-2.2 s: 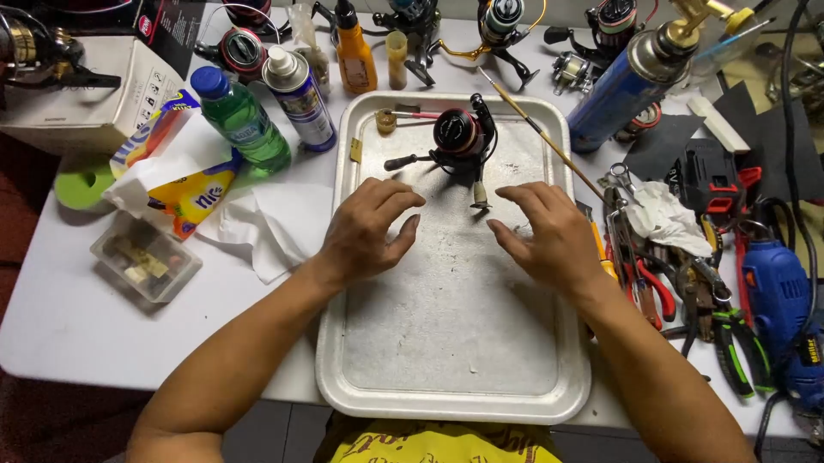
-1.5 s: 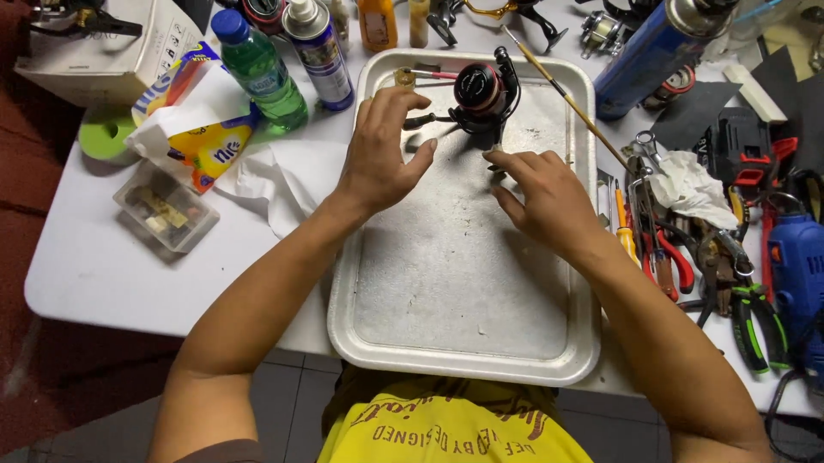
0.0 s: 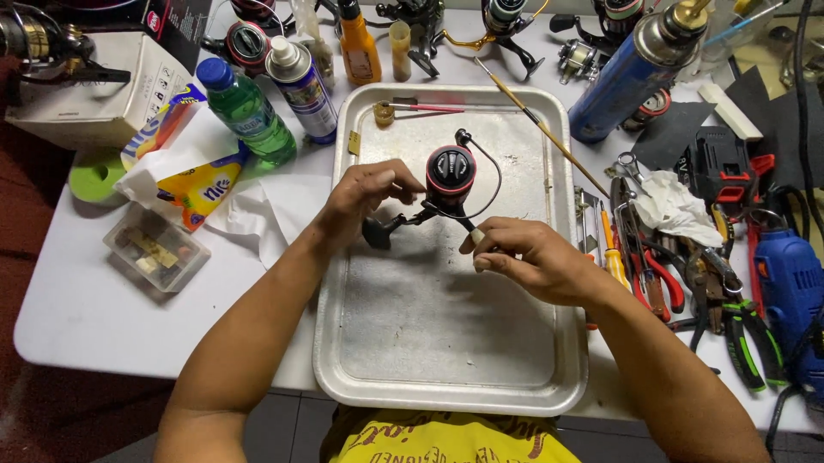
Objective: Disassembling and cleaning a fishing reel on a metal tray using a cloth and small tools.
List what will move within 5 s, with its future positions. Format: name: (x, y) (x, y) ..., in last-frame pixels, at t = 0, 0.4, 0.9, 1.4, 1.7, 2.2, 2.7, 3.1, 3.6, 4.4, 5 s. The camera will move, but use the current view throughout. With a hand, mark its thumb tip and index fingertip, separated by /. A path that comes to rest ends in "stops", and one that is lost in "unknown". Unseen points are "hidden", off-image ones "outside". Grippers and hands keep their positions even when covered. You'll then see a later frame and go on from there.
black spinning reel body: (440, 206) (415, 214) (421, 214) (420, 214) (421, 214) (426, 233) (421, 218) stops
red spool with yellow line: (451, 174) (450, 180) (460, 208) (454, 211) (456, 210) (470, 226) (458, 210) (460, 216) (459, 212) (460, 218) (457, 210)
black drag knob: (451, 166) (464, 173) (478, 206) (471, 207) (475, 209) (489, 225) (477, 210) (477, 215) (478, 211) stops
left hand: (390, 172)/(425, 185) (430, 250)/(438, 155) (433, 243)/(452, 206) (433, 235)/(452, 198) (435, 231)/(448, 190) (447, 250)/(458, 199) (436, 232)/(449, 184) (437, 241)/(449, 192) (437, 234)/(447, 185) (443, 247)/(450, 190) (440, 240)/(443, 183)
right hand: (474, 254)/(474, 271) (456, 275)/(444, 293) (504, 221)/(505, 199) (468, 220)/(473, 175) (483, 208)/(491, 223) (495, 231)/(502, 229) (488, 216)/(489, 204) (492, 215)/(476, 211) (489, 226)/(493, 210) (494, 210)/(483, 210) (490, 214)/(490, 202)

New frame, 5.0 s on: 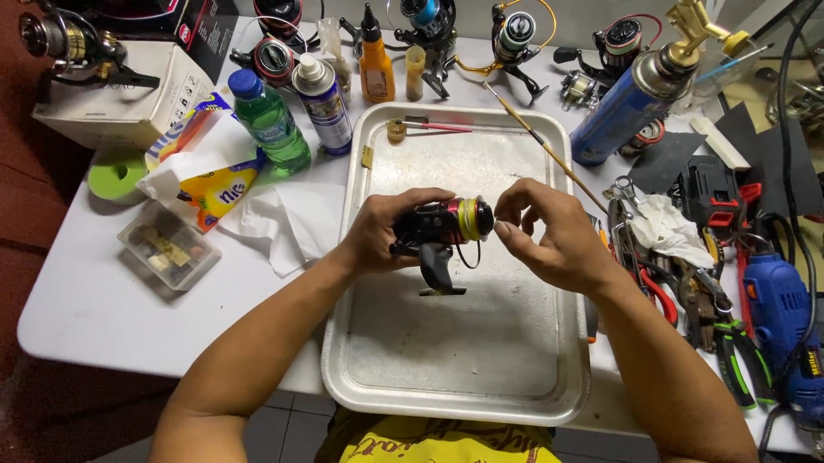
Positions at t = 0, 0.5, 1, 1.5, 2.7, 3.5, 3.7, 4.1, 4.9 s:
right hand: (499, 224)/(498, 214) (497, 228)/(498, 211) (499, 230)/(495, 216) (497, 229)/(497, 216) (497, 235)/(496, 219) (493, 226)/(493, 219) (497, 223)/(485, 219) (497, 230)/(494, 220) (475, 243)/(480, 181)

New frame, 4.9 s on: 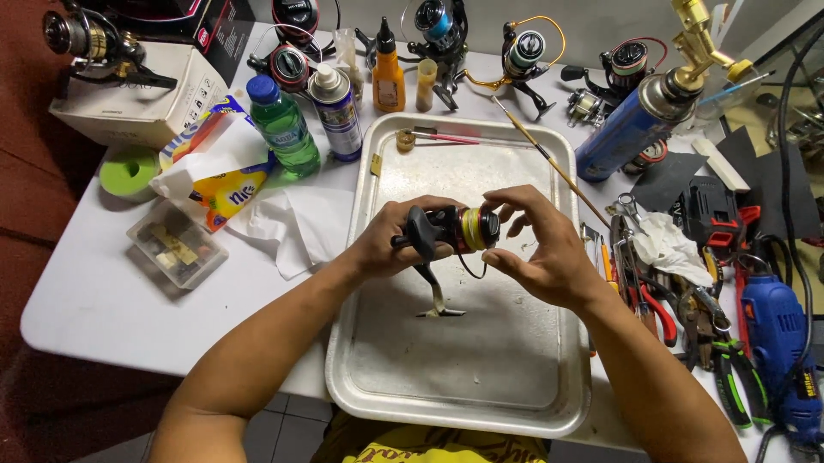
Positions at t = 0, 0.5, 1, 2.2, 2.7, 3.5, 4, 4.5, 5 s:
right hand: (482, 254)/(488, 194) (500, 238)/(501, 234) (506, 228)/(504, 219) (504, 229)/(505, 222) (505, 230)/(499, 229) (501, 241)/(498, 230) (501, 238)/(500, 231) stops

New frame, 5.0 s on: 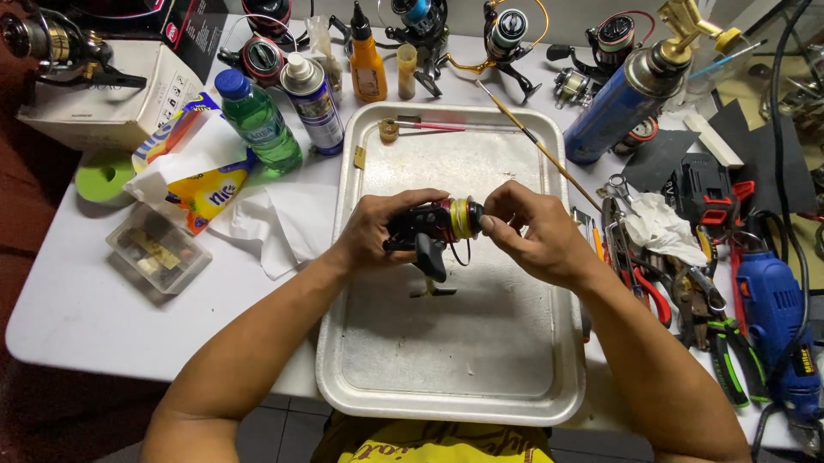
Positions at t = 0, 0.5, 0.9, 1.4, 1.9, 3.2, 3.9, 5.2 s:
black spinning reel body: (422, 226) (422, 229) (417, 228) (425, 235) (424, 236) (423, 233) (405, 212) (408, 266)
red spool with yellow line: (460, 219) (461, 221) (455, 221) (465, 226) (465, 226) (463, 221) (501, 192) (453, 212)
black drag knob: (478, 217) (479, 219) (471, 219) (482, 226) (483, 226) (481, 220) (524, 189) (471, 213)
left hand: (442, 245)/(447, 190) (441, 250)/(448, 192) (435, 241)/(443, 197) (445, 253)/(450, 201) (444, 252)/(449, 203) (445, 248)/(446, 197) (430, 223)/(432, 178) (430, 232)/(456, 195)
right hand: (485, 221)/(485, 216) (490, 219)/(487, 215) (486, 217)/(475, 215) (489, 217)/(486, 229) (490, 218)/(488, 234) (482, 224)/(485, 193) (504, 201)/(514, 170) (463, 237)/(457, 182)

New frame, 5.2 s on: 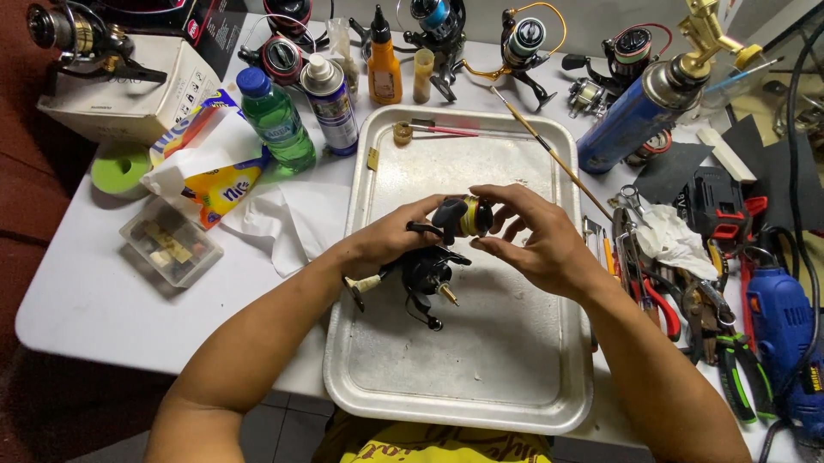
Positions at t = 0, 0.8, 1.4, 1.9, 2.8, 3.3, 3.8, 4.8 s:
black spinning reel body: (421, 268) (425, 259) (419, 246) (418, 246) (415, 243) (409, 241) (413, 244) (434, 261)
red spool with yellow line: (469, 216) (466, 212) (452, 195) (450, 195) (447, 193) (449, 195) (461, 197) (506, 179)
black drag knob: (487, 217) (486, 215) (504, 209) (487, 203) (496, 181) hidden hidden hidden
left hand: (445, 235)/(471, 199) (445, 217)/(465, 202) (431, 198)/(454, 194) (428, 196)/(456, 200) (426, 190)/(452, 207) (423, 177)/(447, 203) (422, 184)/(460, 187) (458, 230)/(457, 227)
right hand: (477, 241)/(474, 186) (486, 222)/(491, 215) (512, 217)/(514, 211) (494, 201)/(499, 200) (504, 176)/(507, 179) (472, 222)/(455, 149) (462, 219)/(457, 169) (506, 200)/(508, 152)

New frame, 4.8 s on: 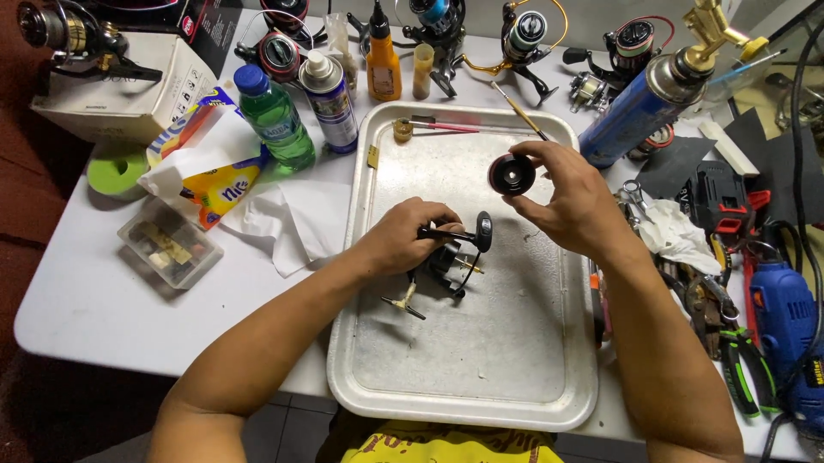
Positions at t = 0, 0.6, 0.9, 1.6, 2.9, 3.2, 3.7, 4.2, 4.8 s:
red spool with yellow line: (511, 175) (508, 172) (499, 180) (493, 182) (503, 162) (492, 163) (470, 172) stops
left hand: (463, 227)/(461, 225) (465, 259)/(473, 212) (461, 299)/(478, 206) (461, 222)/(461, 167) (475, 198)/(479, 144) (487, 189)/(489, 138) (468, 187)/(476, 138) (463, 191)/(477, 151) (468, 192)/(475, 153)
right hand: (511, 196)/(513, 148) (506, 197)/(511, 148) (495, 204)/(503, 152) (485, 203)/(506, 157) (486, 178)/(517, 137) (475, 182)/(509, 140) (464, 197)/(479, 143) (652, 209)/(648, 180) (664, 263)/(655, 257)

